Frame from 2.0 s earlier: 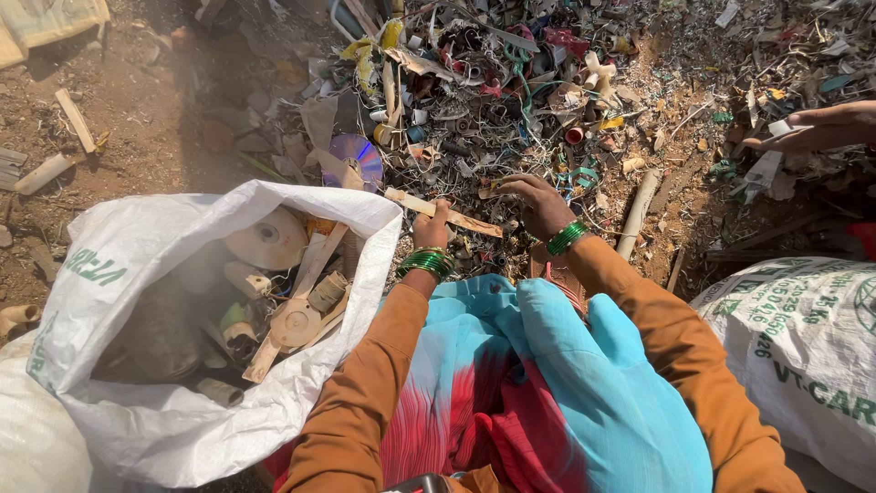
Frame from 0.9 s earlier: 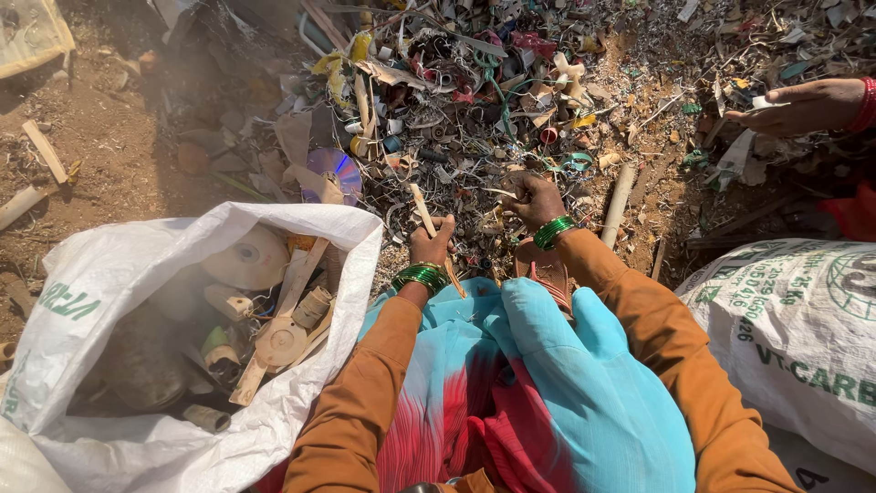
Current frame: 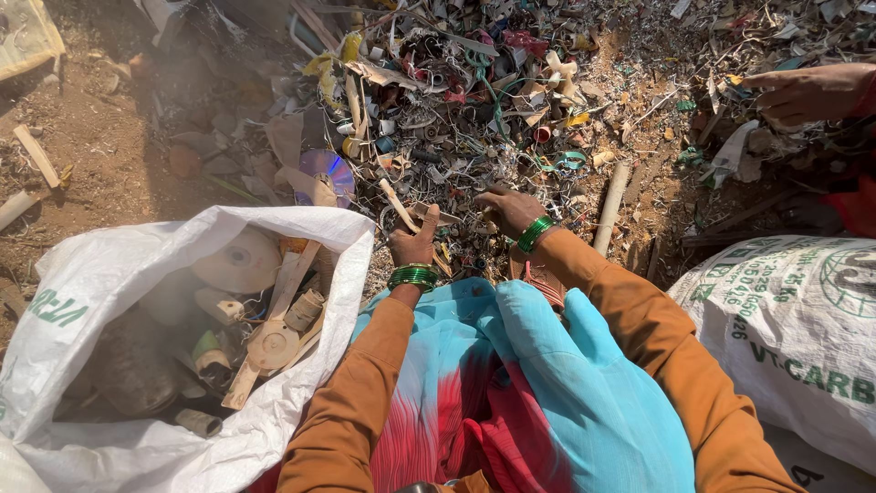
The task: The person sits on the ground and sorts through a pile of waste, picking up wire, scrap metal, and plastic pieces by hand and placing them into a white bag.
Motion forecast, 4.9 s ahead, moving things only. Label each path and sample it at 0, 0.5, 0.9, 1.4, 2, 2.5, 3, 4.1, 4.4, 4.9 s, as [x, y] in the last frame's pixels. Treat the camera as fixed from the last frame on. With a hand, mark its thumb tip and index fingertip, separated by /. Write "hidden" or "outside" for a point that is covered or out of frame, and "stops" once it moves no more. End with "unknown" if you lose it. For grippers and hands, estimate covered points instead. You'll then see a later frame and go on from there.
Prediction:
long beige plastic strip: [411, 223] [425, 236] [427, 237] [427, 217] [414, 239] [415, 244] [424, 243] [432, 249] stops
flat brown plastic shard: hidden [493, 192] [522, 193] [464, 221] [420, 216] hidden hidden hidden hidden hidden
left hand: [437, 207]/[429, 231] [435, 213]/[435, 221] [450, 224]/[444, 223] [458, 226]/[456, 209] [426, 211]/[415, 233] [430, 211]/[428, 230] [429, 210]/[437, 219] [432, 214]/[441, 226] [435, 221]/[444, 228] [443, 223]/[449, 225]
right hand: [486, 216]/[478, 206] [512, 195]/[508, 182] [522, 194]/[516, 177] [469, 195]/[460, 193] [462, 158]/[457, 150] [455, 182]/[439, 164] [459, 184]/[444, 177] [493, 206]/[500, 197] [495, 189]/[495, 181] [482, 184]/[482, 179]

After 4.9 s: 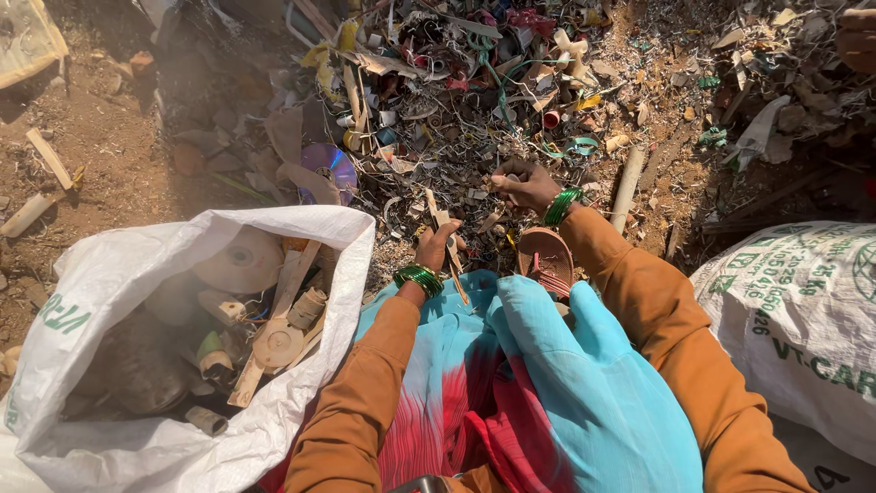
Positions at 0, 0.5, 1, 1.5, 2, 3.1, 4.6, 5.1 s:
long beige plastic strip: [446, 246] [446, 244] [444, 243] [409, 245] [241, 283] hidden hidden hidden
left hand: [453, 222]/[460, 223] [452, 220]/[459, 221] [450, 220]/[457, 220] [423, 267]/[406, 239] [336, 316]/[315, 277] [442, 263]/[439, 244] [446, 216]/[433, 220] [433, 222]/[447, 206]
right hand: [493, 181]/[493, 175] [516, 168]/[517, 164] [498, 150]/[498, 139] [506, 132]/[512, 132] [458, 190]/[446, 175] [540, 174]/[541, 146] [531, 181]/[522, 175] [550, 165]/[539, 155]

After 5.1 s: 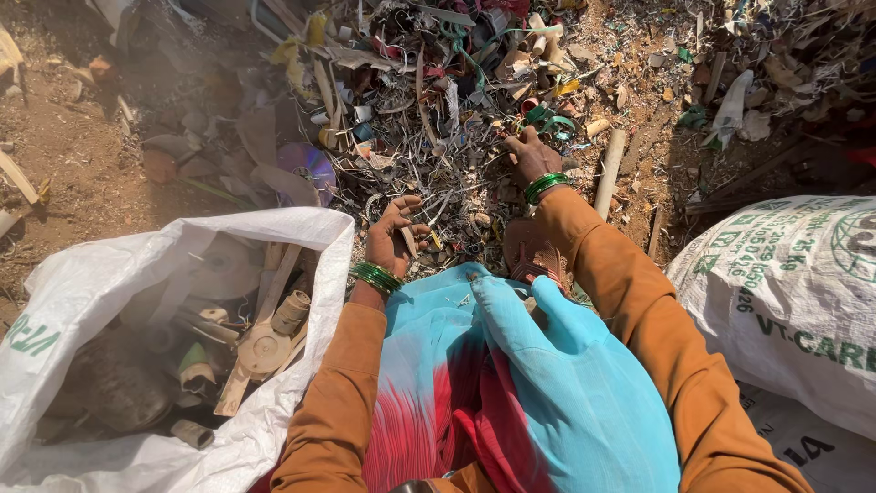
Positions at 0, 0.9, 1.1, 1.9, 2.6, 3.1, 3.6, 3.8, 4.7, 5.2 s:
left hand: [402, 216]/[415, 198] [427, 215]/[430, 210] [429, 217]/[432, 212] [434, 222]/[436, 215] [436, 224]/[438, 219] [438, 222]/[441, 216] [440, 224]/[443, 219] [437, 223]/[440, 218] [442, 230]/[445, 225] [444, 228]/[446, 222]
right hand: [520, 152]/[508, 142] [522, 176]/[526, 178] [515, 195]/[505, 192] [526, 158]/[508, 145] [517, 151]/[514, 142] [485, 167]/[494, 157] [492, 168]/[494, 155] [494, 168]/[494, 159] [532, 158]/[525, 160] [479, 158]/[478, 150]

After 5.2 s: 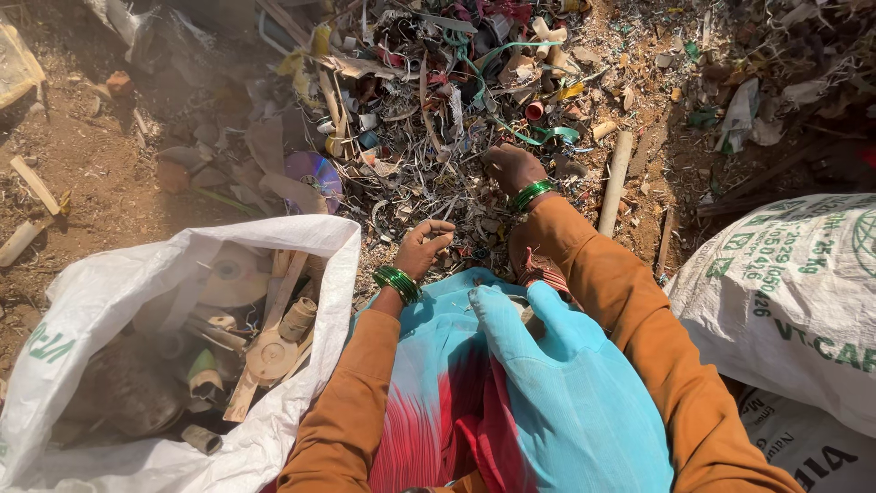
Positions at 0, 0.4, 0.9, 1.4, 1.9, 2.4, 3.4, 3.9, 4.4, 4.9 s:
handful of small pale fragments: [546, 176] [554, 173] [513, 161] hidden hidden hidden [539, 144] hidden hidden hidden
left hand: [450, 235]/[452, 229] [446, 233]/[448, 228] [439, 227]/[442, 221] [433, 226]/[436, 220] [419, 221]/[423, 216] [421, 223]/[425, 218] [424, 224]/[428, 219] [428, 225]/[431, 221] [433, 225]/[436, 221] [435, 227]/[437, 222]
right hand: [487, 165]/[485, 157] [564, 152]/[548, 155] [494, 161]/[498, 158] [464, 197]/[458, 190] [450, 169]/[437, 159] [549, 153]/[548, 141] [535, 138]/[528, 139] [496, 134]/[505, 131] [512, 167]/[510, 152] [518, 174]/[522, 174]

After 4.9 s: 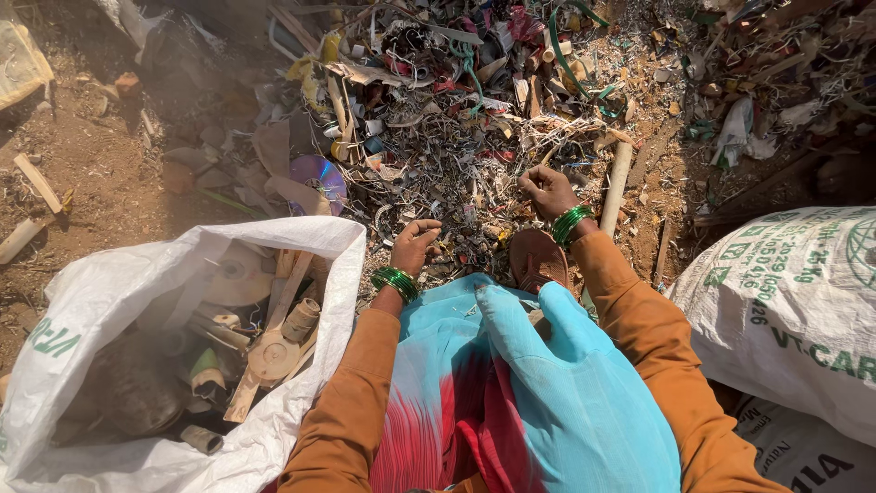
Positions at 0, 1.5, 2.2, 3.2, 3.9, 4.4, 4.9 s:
bunch of small plastic scraps: hidden [433, 251] [437, 257] [429, 262] [425, 262] [422, 255] [441, 274]
handful of small pale fragments: hidden [540, 163] [518, 190] hidden hidden hidden hidden
left hand: [436, 231]/[438, 226] [428, 216]/[439, 223] [437, 228]/[448, 224] [421, 227]/[431, 242] [426, 227]/[428, 231] [416, 225]/[423, 222] [450, 251]/[451, 257]
right hand: [519, 179]/[523, 179] [532, 136]/[529, 149] [503, 191]/[503, 193] [450, 162]/[446, 155] [495, 186]/[498, 167] [471, 219]/[466, 209] [399, 171]/[402, 165]

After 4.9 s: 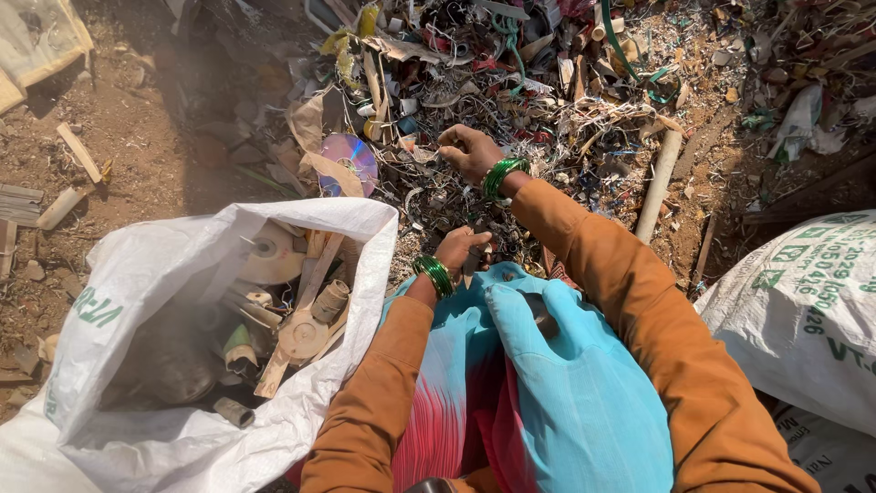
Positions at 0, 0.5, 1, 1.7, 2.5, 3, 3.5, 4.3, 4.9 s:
bunch of small plastic scraps: [474, 257] [473, 246] [460, 255] [439, 272] [308, 489] [309, 444] [214, 275] hidden hidden
curved beige plastic piece: hidden [463, 190] [477, 197] [600, 186] [413, 172] [287, 162] [299, 165] hidden hidden
left hand: [484, 234]/[485, 240] [480, 230]/[482, 230] [477, 248]/[481, 253] [443, 249]/[451, 247] [278, 467]/[293, 460] [270, 423]/[282, 412] [222, 263]/[183, 252] [502, 341]/[500, 322] [448, 274]/[447, 253]
right hand: [439, 149]/[441, 144] [492, 198]/[493, 192] [480, 190]/[476, 177] [602, 196]/[586, 208] [520, 160]/[550, 84] [268, 167]/[303, 192] [295, 198]/[296, 180] [545, 248]/[540, 235] [510, 241]/[508, 237]

